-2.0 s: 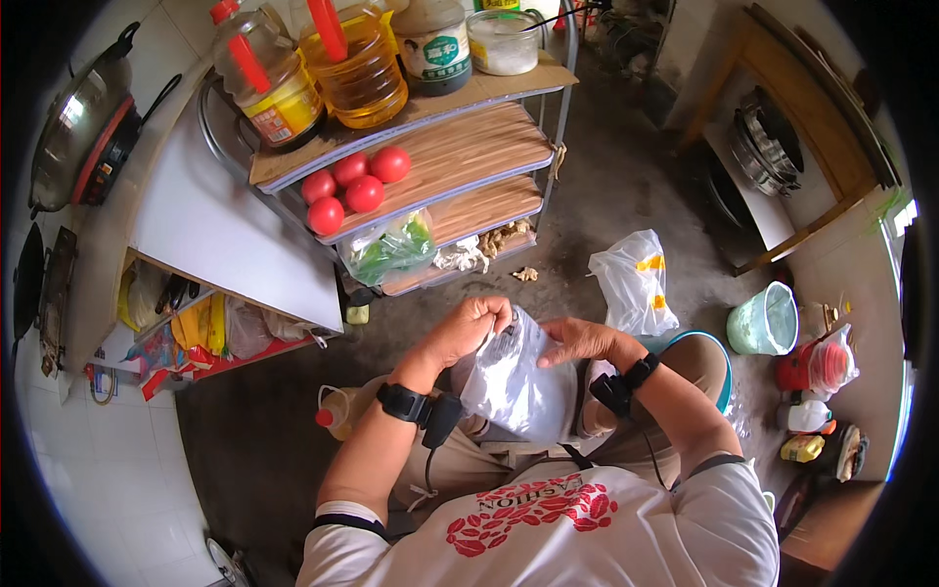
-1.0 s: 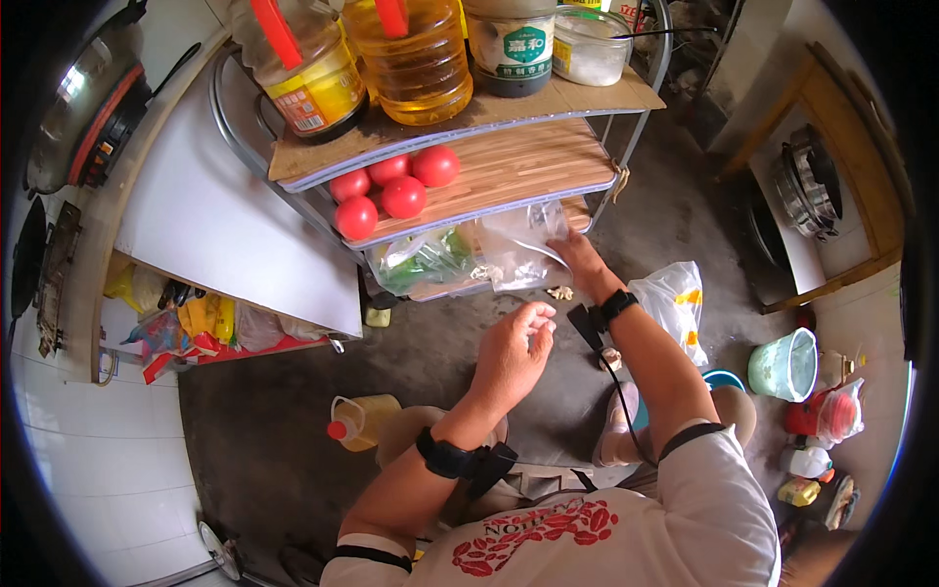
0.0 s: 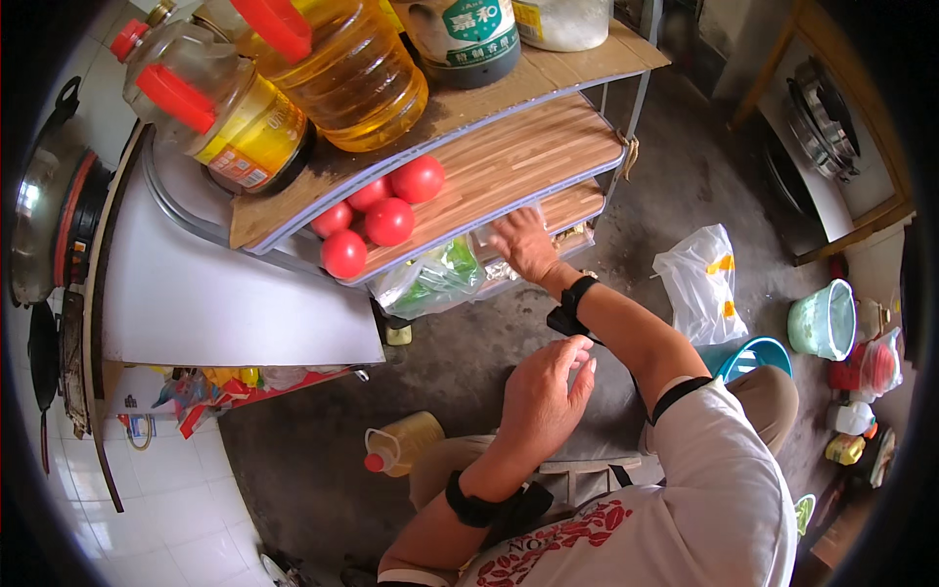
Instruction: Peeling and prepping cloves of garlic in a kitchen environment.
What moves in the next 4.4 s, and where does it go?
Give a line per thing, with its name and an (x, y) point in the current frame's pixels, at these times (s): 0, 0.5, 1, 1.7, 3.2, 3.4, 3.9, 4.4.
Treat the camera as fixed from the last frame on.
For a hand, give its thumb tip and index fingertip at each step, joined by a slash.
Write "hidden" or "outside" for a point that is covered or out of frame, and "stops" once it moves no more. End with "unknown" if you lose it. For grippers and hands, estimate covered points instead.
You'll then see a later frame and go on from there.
clear plastic bag: (502, 239) (522, 227) (546, 228) stops
white plastic bag with yellow print: (701, 285) (701, 285) (701, 285) (699, 284) (661, 346) (645, 354) (614, 345) (622, 350)
left hand: (587, 364)/(586, 342) (607, 364)/(604, 343) (585, 347)/(587, 333) (600, 349)/(600, 339) (594, 345)/(582, 318) (550, 329)/(564, 321) (595, 346)/(595, 331) (626, 385)/(623, 353)
right hand: (494, 240)/(492, 219) (476, 247)/(465, 230) (501, 306)/(493, 276) (698, 317)/(720, 285) (706, 360)/(685, 350) (701, 354)/(680, 341) (657, 387)/(641, 337) (645, 353)/(634, 341)

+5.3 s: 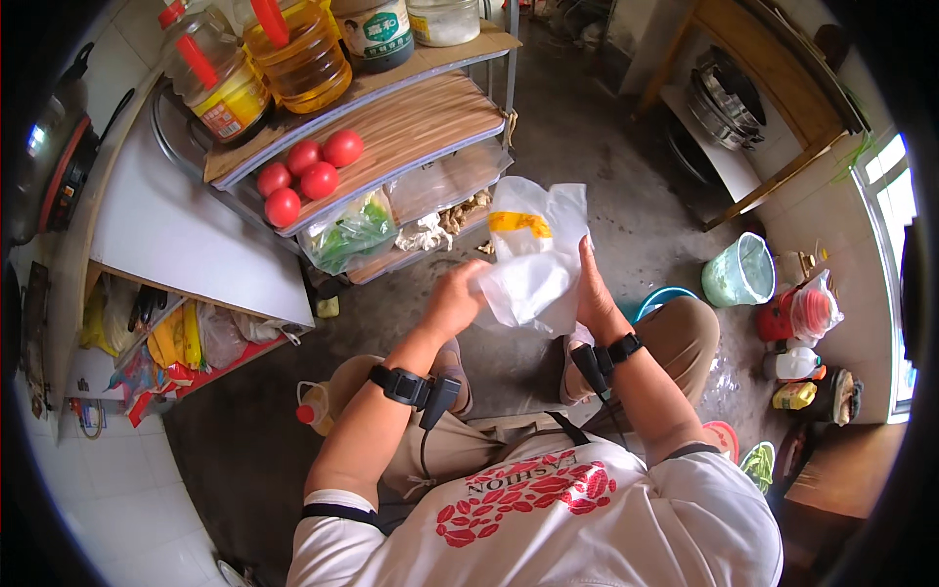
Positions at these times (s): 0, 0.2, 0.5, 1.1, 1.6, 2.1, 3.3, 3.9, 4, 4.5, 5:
white plastic bag with yellow print: (534, 254) (519, 249) (496, 247) (503, 269) (514, 231) (515, 250) (512, 317) (532, 275) (535, 274) (524, 255) (447, 262)
left hand: (496, 292)/(492, 267) (456, 258)/(464, 247) (423, 243)/(441, 227) (413, 242)/(448, 236) (410, 231)/(433, 228) (451, 267)/(445, 245) (499, 306)/(468, 229) (507, 316)/(488, 281) (515, 315)/(498, 275) (537, 317)/(517, 241) (466, 276)/(456, 257)
right hand: (585, 237)/(549, 244) (587, 252)/(567, 249) (576, 297)/(574, 286) (562, 246)/(556, 224) (614, 224)/(601, 227) (618, 244)/(609, 252) (548, 311)/(544, 307) (559, 261)/(546, 247) (552, 253)/(544, 239) (550, 229)/(525, 225) (457, 335)/(460, 268)

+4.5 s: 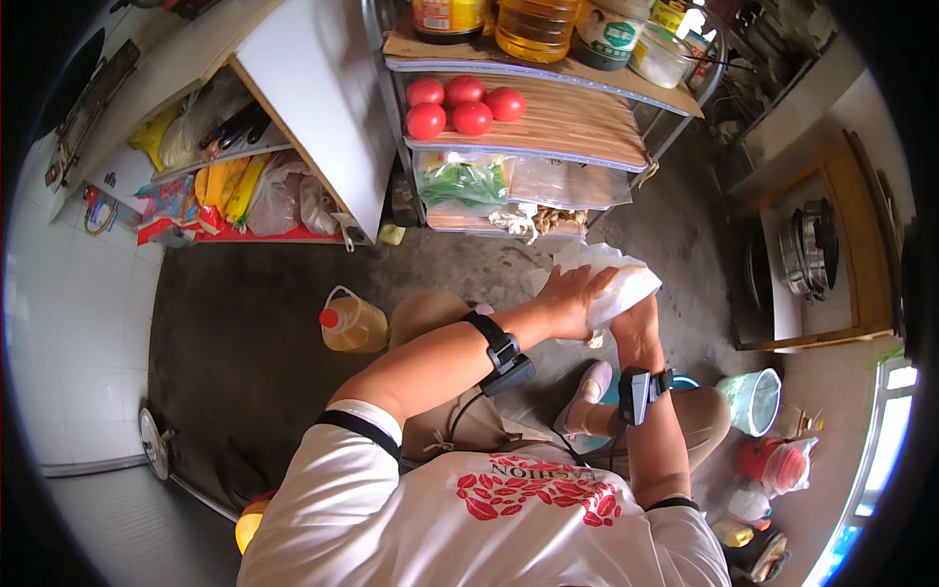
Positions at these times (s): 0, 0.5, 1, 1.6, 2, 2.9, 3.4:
white plastic bag with yellow print: (609, 282) (542, 253) (479, 282) (447, 247) (466, 233) hidden hidden
left hand: (593, 339)/(610, 266) (551, 273)/(547, 253) (553, 296)/(531, 287) (500, 289)/(484, 281) (464, 272)/(470, 249) unknown
right hand: (639, 272)/(621, 258) (519, 320)/(552, 263) (488, 275)/(488, 246) (437, 235)/(444, 230) (474, 271)/(477, 245) (535, 287)/(533, 255) (526, 285)/(530, 251)

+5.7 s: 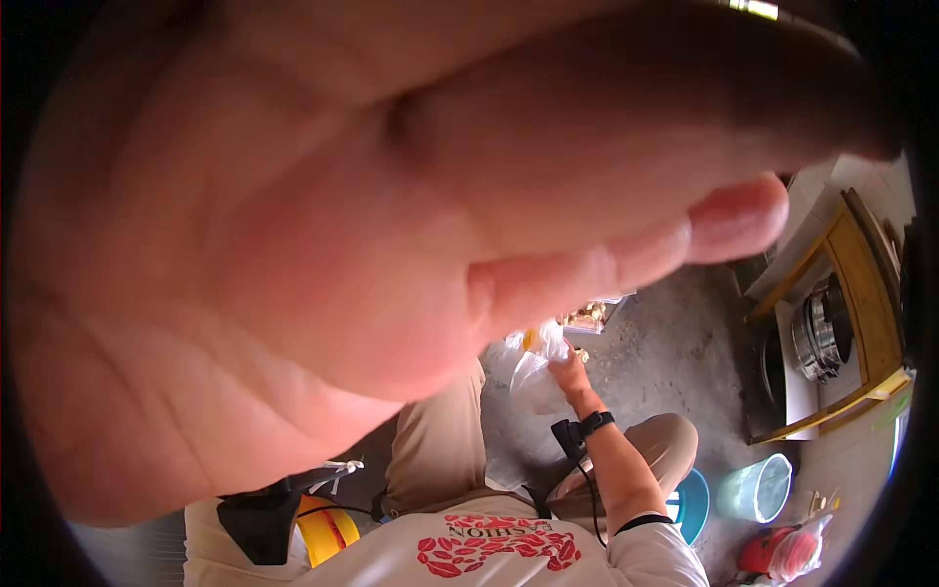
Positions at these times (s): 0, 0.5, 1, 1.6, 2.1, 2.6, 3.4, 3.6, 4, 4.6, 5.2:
white plastic bag with yellow print: (531, 360) (529, 352) (539, 356) (530, 361) (533, 349) (520, 368) (560, 318) (572, 316) (580, 300) (574, 292) (589, 284)
right hand: (547, 365)/(558, 338) (548, 366)/(560, 340) (553, 368)/(565, 343) (550, 372)/(561, 347) (543, 383)/(554, 362) (537, 378)/(547, 365) (577, 337)/(591, 318) (585, 330)/(591, 317) (594, 314)/(590, 305) (588, 291)/(585, 286) (593, 261)/(592, 259)

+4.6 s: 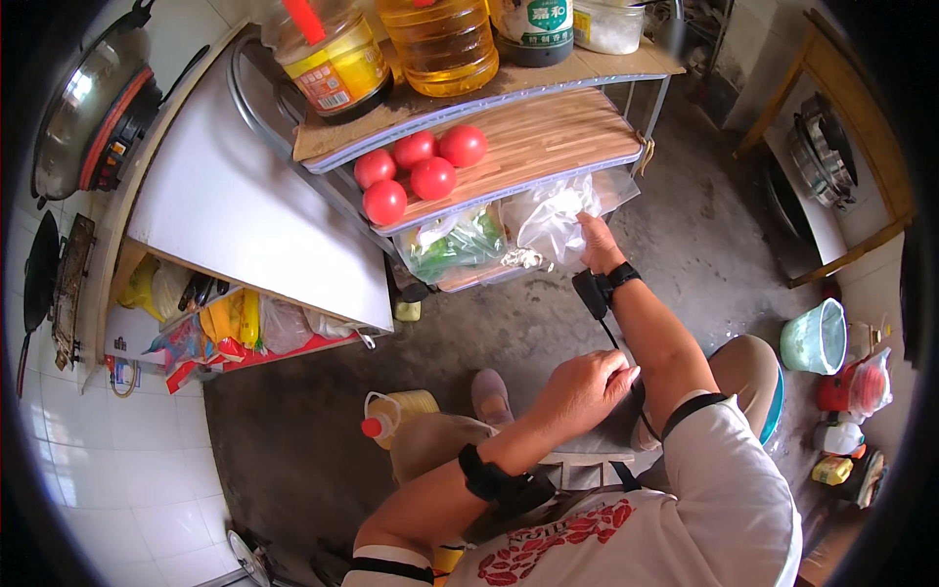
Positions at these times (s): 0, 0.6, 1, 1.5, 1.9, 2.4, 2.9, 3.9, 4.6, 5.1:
white plastic bag with yellow print: (558, 217) (569, 198) (580, 198) (577, 194) (565, 198) (588, 183) stops
garlic bulb: (646, 339) (646, 339) (646, 339) (646, 339) (646, 339) (646, 339) (619, 323) (626, 346) (604, 353) (624, 351)
small piece of ginger: (591, 274) (591, 274) (591, 274) (591, 274) (591, 274) (591, 274) (591, 274) (591, 274) (565, 238) hidden
left hand: (633, 371)/(618, 375) (629, 377)/(620, 375) (633, 380)/(626, 378) (640, 379)/(628, 377) (637, 387)/(627, 385) (618, 433)/(604, 422) (626, 383)/(620, 367) (603, 381)/(600, 357) (592, 388)/(591, 360) (604, 387)/(604, 359)
right hand: (575, 211)/(566, 204) (562, 171)/(557, 166) (593, 159)/(593, 157) (592, 185)/(618, 174) (585, 200)/(568, 180) (646, 322)/(651, 311) (614, 323)/(620, 320) (603, 291)/(598, 282) (560, 243)/(569, 234) (640, 344)/(648, 333)

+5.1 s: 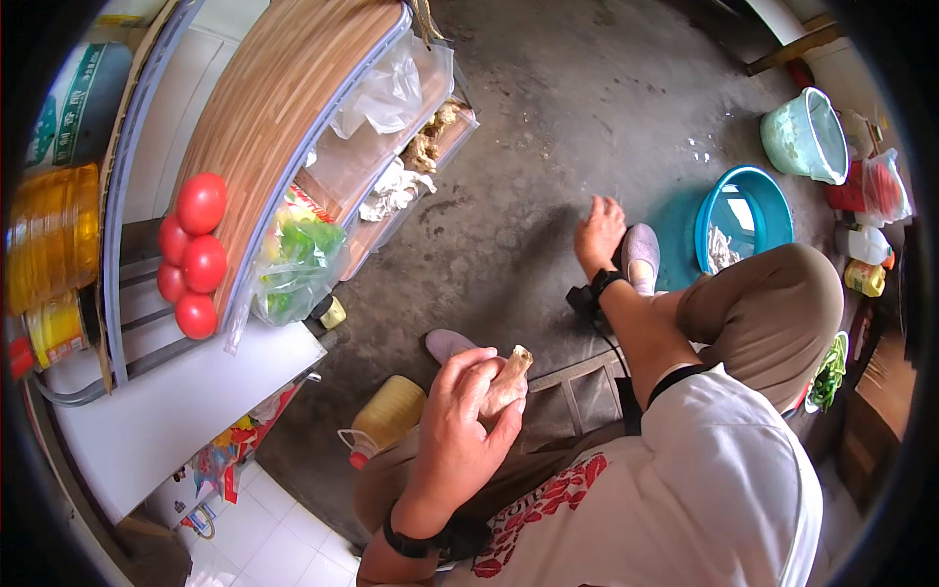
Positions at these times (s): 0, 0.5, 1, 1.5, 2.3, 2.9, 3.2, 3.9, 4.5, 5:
garlic bulb: (503, 386) (508, 384) (507, 377) (663, 491) (540, 529) (517, 463) (551, 394) (551, 434) outside outside
blue plastic basin: (744, 223) (744, 223) (744, 223) (744, 223) (728, 231) (794, 264) stops
light green lined waste bin: (804, 136) (804, 136) (804, 136) (804, 136) (804, 136) (804, 136) (810, 140) (751, 103) (588, 183) (551, 238)
left hand: (516, 399)/(500, 364) (525, 396)/(511, 360) (528, 383)/(516, 347) (525, 357)/(521, 329) (419, 421)/(399, 396) (413, 385)/(392, 365) (436, 354)/(416, 329) (430, 372)/(404, 348) (388, 429)/(360, 408) (372, 460)/(343, 443)
right hand: (592, 218)/(595, 201) (516, 192)/(520, 179) (464, 150)/(468, 152) (805, 163)/(802, 171) (708, 291)/(705, 286) (806, 234)/(816, 224) (803, 166)/(808, 147) (780, 126)/(779, 124) (631, 174)/(624, 167) (611, 283)/(606, 273)

